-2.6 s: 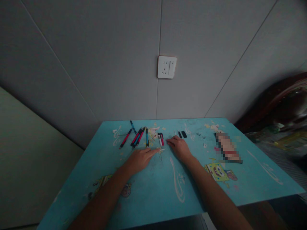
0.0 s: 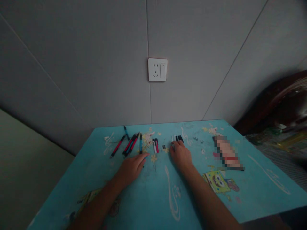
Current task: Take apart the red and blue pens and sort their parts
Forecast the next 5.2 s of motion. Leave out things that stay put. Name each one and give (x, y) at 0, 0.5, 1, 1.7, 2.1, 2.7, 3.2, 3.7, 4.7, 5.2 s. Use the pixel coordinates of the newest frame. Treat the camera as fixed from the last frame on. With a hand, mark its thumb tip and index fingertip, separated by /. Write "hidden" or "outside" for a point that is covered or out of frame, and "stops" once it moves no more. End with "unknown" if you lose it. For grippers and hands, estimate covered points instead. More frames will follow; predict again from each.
blue pen barrel: (144, 159) (146, 162) (148, 164) (148, 159) (148, 160) (149, 160) (149, 152) (149, 148) (150, 146) (151, 145)
left hand: (144, 161)/(149, 155) (145, 161)/(150, 155) (149, 166)/(150, 163) (144, 158)/(144, 153) (143, 157)/(145, 153) (144, 159)/(146, 154) (141, 154)/(142, 146) (145, 160)/(151, 153) (146, 162)/(155, 153) (146, 160)/(154, 151)
right hand: (173, 147)/(173, 144) (174, 145)/(173, 144) (162, 154)/(160, 150) (150, 165)/(151, 162) (150, 166)/(150, 162) (150, 166)/(152, 164) (154, 158)/(155, 158) (151, 156)/(156, 158) (157, 155)/(154, 150) (157, 155)/(154, 150)

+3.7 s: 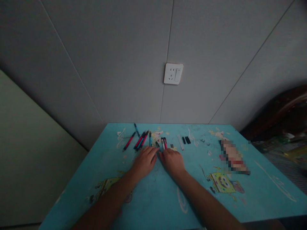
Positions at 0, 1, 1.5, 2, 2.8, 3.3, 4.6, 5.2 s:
blue pen: (150, 139) (150, 139) (150, 139) (150, 139) (155, 139) (155, 139) (159, 157) (157, 156)
black pen grip: (150, 135) (150, 135) (150, 135) (150, 135) (159, 136) (161, 135) (162, 157) (159, 154)
left hand: (155, 156)/(161, 150) (156, 157)/(164, 150) (156, 156)/(163, 149) (154, 151)/(154, 145) (147, 146)/(149, 145) (147, 146)/(150, 143) (159, 160)/(160, 158) (157, 158)/(160, 155)
right hand: (161, 153)/(165, 156) (166, 152)/(162, 148) (166, 152)/(163, 148) (168, 151)/(165, 146) (170, 150)/(168, 148) (163, 155)/(161, 151) (166, 155)/(165, 163) (164, 157)/(162, 154)

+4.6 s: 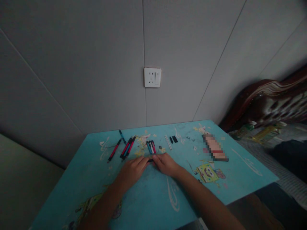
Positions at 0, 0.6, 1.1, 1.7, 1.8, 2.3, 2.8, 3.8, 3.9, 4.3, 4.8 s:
small pen tip: hidden hidden hidden hidden hidden (182, 134) (196, 141) (192, 139) stops
right hand: (154, 158)/(154, 167) (152, 160)/(151, 157) (152, 161)/(150, 158) (152, 159)/(150, 159) (152, 160)/(150, 158) (182, 136)/(180, 135) (198, 141)/(198, 143) (193, 140)/(193, 139) (193, 140)/(193, 138) (193, 139)/(194, 135) (153, 159)/(149, 162)

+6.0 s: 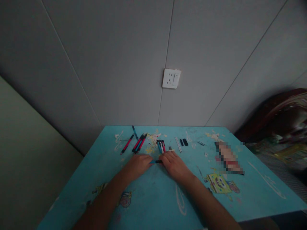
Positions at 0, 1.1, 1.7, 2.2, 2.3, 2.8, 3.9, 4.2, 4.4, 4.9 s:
blue pen: (153, 162) (155, 166) (157, 163) (158, 164) (157, 165) (158, 166) (155, 159) stops
left hand: (154, 164)/(151, 165) (157, 168)/(153, 175) (158, 167)/(153, 164) (158, 167)/(153, 167) (158, 168)/(153, 168) (156, 164)/(158, 162) (154, 162)/(155, 164) unknown
right hand: (161, 164)/(160, 161) (161, 166)/(164, 168) (162, 160)/(166, 172) (161, 166)/(165, 168) (160, 167)/(165, 168) (162, 165)/(161, 178) (159, 163)/(159, 159) (160, 166)/(160, 159) (161, 165)/(160, 161) (161, 164)/(160, 158)

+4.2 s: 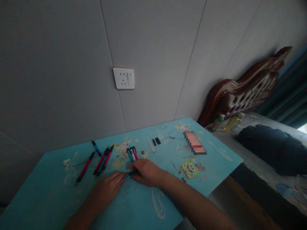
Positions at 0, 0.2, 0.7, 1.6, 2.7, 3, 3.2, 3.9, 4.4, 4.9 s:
blue pen: (126, 176) (127, 175) (127, 173) (127, 172) (122, 169) (122, 169) (123, 169) (125, 169) stops
black pen grip: (133, 173) (134, 172) (133, 170) (133, 167) (145, 157) (146, 154) (146, 156) (154, 151) (154, 150) (154, 145)
right hand: (132, 178)/(131, 170) (133, 177)/(132, 172) (132, 177)/(131, 169) (134, 171)/(131, 167) (141, 161)/(140, 160) (145, 155)/(143, 156) (144, 158)/(142, 156) (150, 151)/(152, 151) (150, 150)/(151, 150) (151, 146)/(150, 145)

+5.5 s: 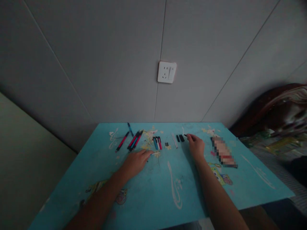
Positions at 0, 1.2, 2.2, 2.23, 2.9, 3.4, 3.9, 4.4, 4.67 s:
blue pen: (151, 154) (154, 158) (142, 156) (142, 156) (143, 158) (154, 147) (155, 149) (155, 151) (156, 155)
white pen refill: (156, 153) (158, 160) (182, 145) (181, 145) (180, 146) (177, 141) stops
left hand: (147, 157)/(153, 153) (150, 162)/(156, 157) (145, 158)/(147, 154) (145, 158)/(146, 154) (146, 160)/(148, 156) (155, 150)/(159, 147) (152, 151)/(152, 146) (149, 149)/(150, 145) (154, 157)/(158, 152)
right hand: (188, 135)/(188, 135) (164, 164)/(163, 161) (183, 147)/(184, 149) (183, 147)/(184, 149) (183, 150)/(181, 147) (158, 151)/(154, 146) (162, 151)/(159, 152) (159, 155)/(157, 153) (154, 159)/(152, 158)

